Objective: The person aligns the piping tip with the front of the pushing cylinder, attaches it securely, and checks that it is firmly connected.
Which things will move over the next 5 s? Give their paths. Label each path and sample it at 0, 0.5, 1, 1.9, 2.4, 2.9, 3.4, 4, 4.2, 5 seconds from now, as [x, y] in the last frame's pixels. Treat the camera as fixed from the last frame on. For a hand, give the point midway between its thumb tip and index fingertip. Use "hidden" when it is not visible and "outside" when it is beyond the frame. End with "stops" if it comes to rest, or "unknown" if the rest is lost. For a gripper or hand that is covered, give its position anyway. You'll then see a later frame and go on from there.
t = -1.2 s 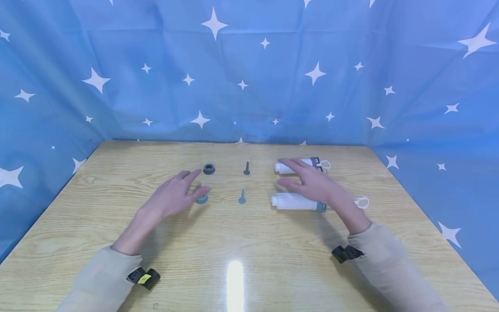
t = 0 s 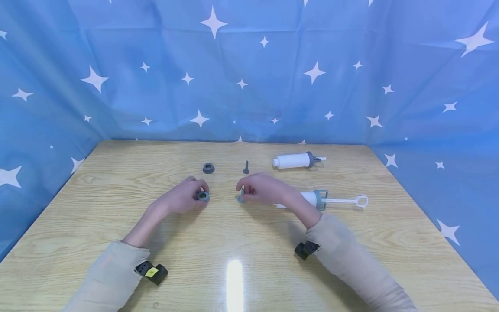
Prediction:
teal coupler ring: [203, 197] [206, 197] [214, 190] [225, 181] [229, 182] [232, 183] [231, 179] [236, 182] stops
teal piping tip: [241, 196] [242, 195] [244, 184] [242, 180] [243, 180] [241, 182] [237, 180] [226, 182] [225, 187] [224, 188]
left hand: [212, 199] [214, 198] [222, 193] [230, 185] [234, 186] [237, 186] [238, 183] [240, 185] [242, 186] [244, 189]
right hand: [245, 196] [247, 193] [250, 186] [249, 185] [245, 185] [243, 187] [244, 180] [246, 182] [247, 180] [244, 184]

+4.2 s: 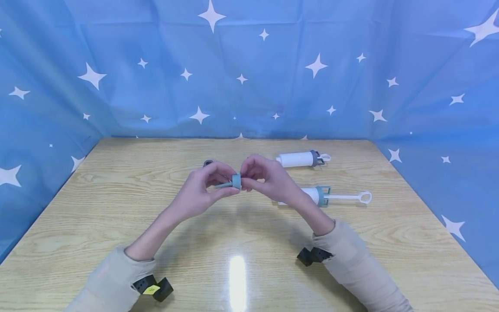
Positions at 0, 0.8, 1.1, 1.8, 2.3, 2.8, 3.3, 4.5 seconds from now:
white piping syringe with teal cap: [309, 194] [309, 194] [309, 194] [309, 194] [309, 194] [309, 194] [300, 196] [289, 184]
right hand: [247, 178] [244, 181] [245, 183] [254, 181] [275, 185] [293, 192] [298, 197] [285, 186]

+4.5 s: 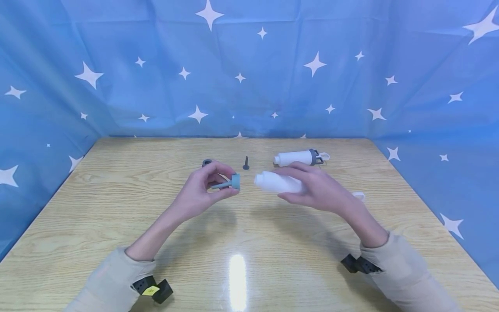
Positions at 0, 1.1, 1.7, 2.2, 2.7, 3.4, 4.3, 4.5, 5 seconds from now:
white piping syringe with teal cap: [288, 184] [275, 188] [270, 187] [271, 188] [274, 188] hidden [290, 185] stops
right hand: [284, 185] [270, 190] stops

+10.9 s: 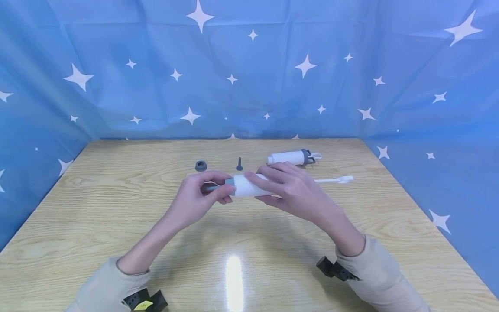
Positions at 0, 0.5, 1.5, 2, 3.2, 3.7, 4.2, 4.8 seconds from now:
teal coupler ring: [230, 185] [231, 186] [227, 189] [226, 192] stops
white piping syringe with teal cap: [261, 185] [262, 188] [258, 188] [256, 191] stops
left hand: [240, 186] [241, 191] [236, 190] [234, 195] [226, 187] [213, 182] [202, 173] [205, 163]
right hand: [260, 189] [260, 192] [273, 189] [271, 193] [266, 183] [265, 171] [258, 167] [248, 165]

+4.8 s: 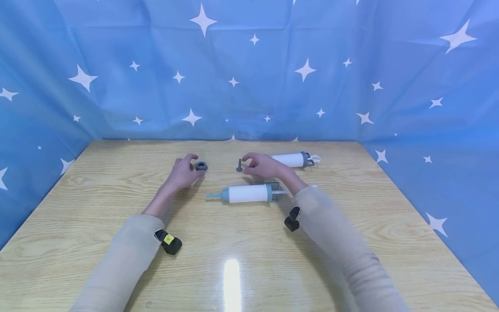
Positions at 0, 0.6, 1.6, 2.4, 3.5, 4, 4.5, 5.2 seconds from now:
dark gray coupler ring: [201, 166] [201, 167] [211, 166] [225, 170] [232, 172] [237, 175] [241, 180] [237, 178]
dark gray piping tip: [239, 166] [240, 167] [245, 159] [238, 169] [238, 175] [227, 178] [227, 183] [223, 179]
left hand: [206, 164] [210, 167] [218, 167] [233, 173] [239, 175] [244, 178] [249, 184] [244, 181]
right hand: [249, 166] [244, 171] [247, 161] [246, 169] [245, 175] [248, 176] [250, 176] [261, 164]

